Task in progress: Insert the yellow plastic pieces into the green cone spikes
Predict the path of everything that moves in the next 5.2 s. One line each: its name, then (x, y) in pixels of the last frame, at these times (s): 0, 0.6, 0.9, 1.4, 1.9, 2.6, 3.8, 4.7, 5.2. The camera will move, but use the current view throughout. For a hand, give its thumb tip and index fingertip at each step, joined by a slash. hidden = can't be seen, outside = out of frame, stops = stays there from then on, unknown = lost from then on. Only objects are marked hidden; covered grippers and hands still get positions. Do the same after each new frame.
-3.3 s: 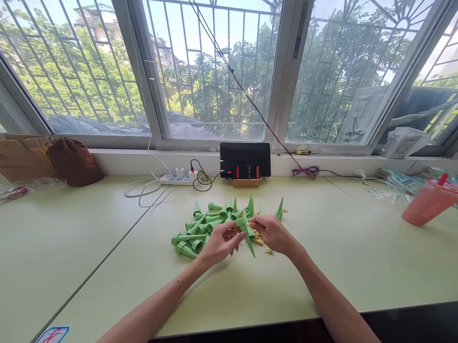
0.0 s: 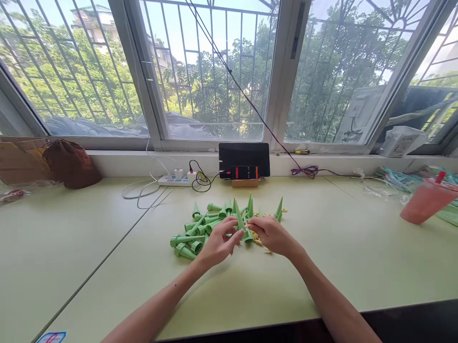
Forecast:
green cone spike: (240, 221) (241, 224) (241, 223) (240, 222) (241, 226) (243, 238) (241, 228) stops
left hand: (244, 231)/(248, 232) (241, 231)/(248, 225) (240, 229)/(245, 220) (238, 220)/(241, 240) (240, 221)/(244, 243) (244, 231)/(243, 242) (246, 232)/(244, 236) (240, 230)/(245, 222) (239, 220)/(247, 243)

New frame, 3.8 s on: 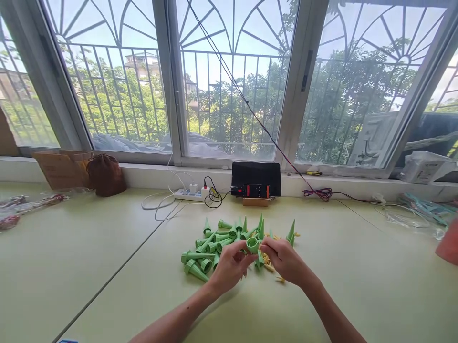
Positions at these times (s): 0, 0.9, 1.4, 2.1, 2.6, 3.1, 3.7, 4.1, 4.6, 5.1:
green cone spike: (253, 248) (255, 244) (255, 248) (253, 246) (255, 250) (256, 244) (258, 253) (260, 256) (257, 248) (257, 249)
left hand: (258, 253)/(255, 258) (252, 250)/(257, 242) (252, 239)/(259, 265) (257, 256)/(254, 261) (253, 257)/(262, 246) (254, 241)/(255, 258) (260, 253)/(255, 264) (262, 259)/(254, 263) (260, 258)/(254, 260) (254, 253)/(259, 252)

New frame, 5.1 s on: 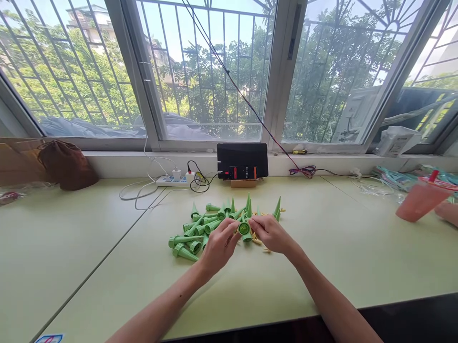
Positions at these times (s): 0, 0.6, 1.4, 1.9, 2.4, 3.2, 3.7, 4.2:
green cone spike: (244, 229) (245, 222) (241, 223) (241, 229) (242, 237) (241, 239) (239, 241) (239, 244)
right hand: (250, 221)/(260, 234) (251, 217)/(260, 231) (247, 225)/(252, 235) (247, 227)/(252, 237) (246, 228)/(255, 237) (241, 232)/(254, 239) (240, 233)/(254, 239) (241, 231)/(241, 236)

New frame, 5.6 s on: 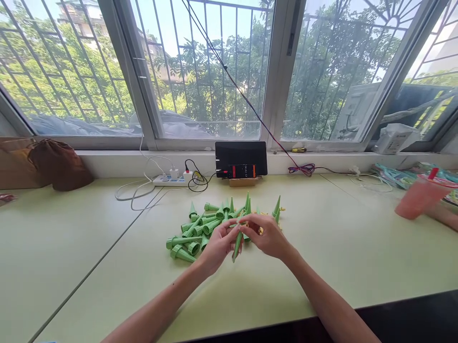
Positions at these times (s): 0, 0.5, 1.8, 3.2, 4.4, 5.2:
green cone spike: (238, 239) (245, 226) (287, 212) (284, 204) (277, 207) (277, 207)
small yellow plastic piece: (245, 225) hidden (291, 211) (288, 206) (282, 209) (282, 209)
left hand: (243, 226)/(245, 224) (245, 229)/(241, 219) (247, 232)/(245, 232) (247, 231)/(245, 235) (243, 225)/(239, 226) (248, 230)/(242, 231)
right hand: (242, 227)/(239, 226) (250, 216)/(247, 212) (289, 206)/(293, 209) (285, 200)/(289, 208) (262, 246)/(266, 245) (264, 245)/(265, 246)

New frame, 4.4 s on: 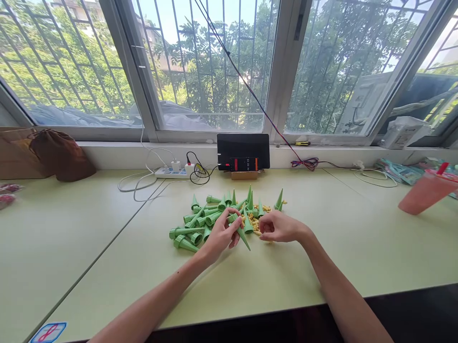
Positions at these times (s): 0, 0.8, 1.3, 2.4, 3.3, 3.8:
small yellow plastic piece: hidden (259, 226) (253, 219) (251, 219) (249, 223) (247, 223)
left hand: (245, 217)/(240, 218) (250, 222)/(244, 222) stops
right hand: (263, 238)/(267, 236) (265, 236)/(266, 237) (256, 222)/(257, 225) (254, 219)/(251, 221) (253, 221)/(252, 226) (249, 222)/(249, 228)

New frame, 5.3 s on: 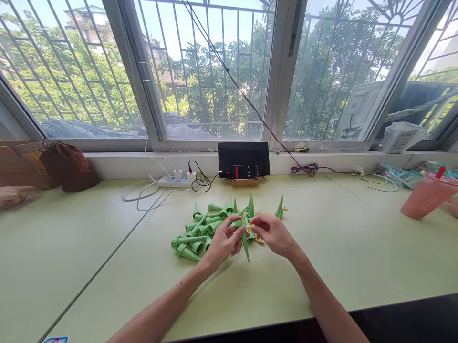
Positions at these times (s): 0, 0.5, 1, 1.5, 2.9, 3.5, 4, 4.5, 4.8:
right hand: (251, 226)/(250, 229) (252, 225)/(258, 238) (251, 228)/(250, 230) (251, 227)/(251, 234) (250, 228)/(253, 230) (250, 228)/(251, 231) (249, 228)/(253, 234) (251, 222)/(259, 239) (249, 228)/(251, 229)

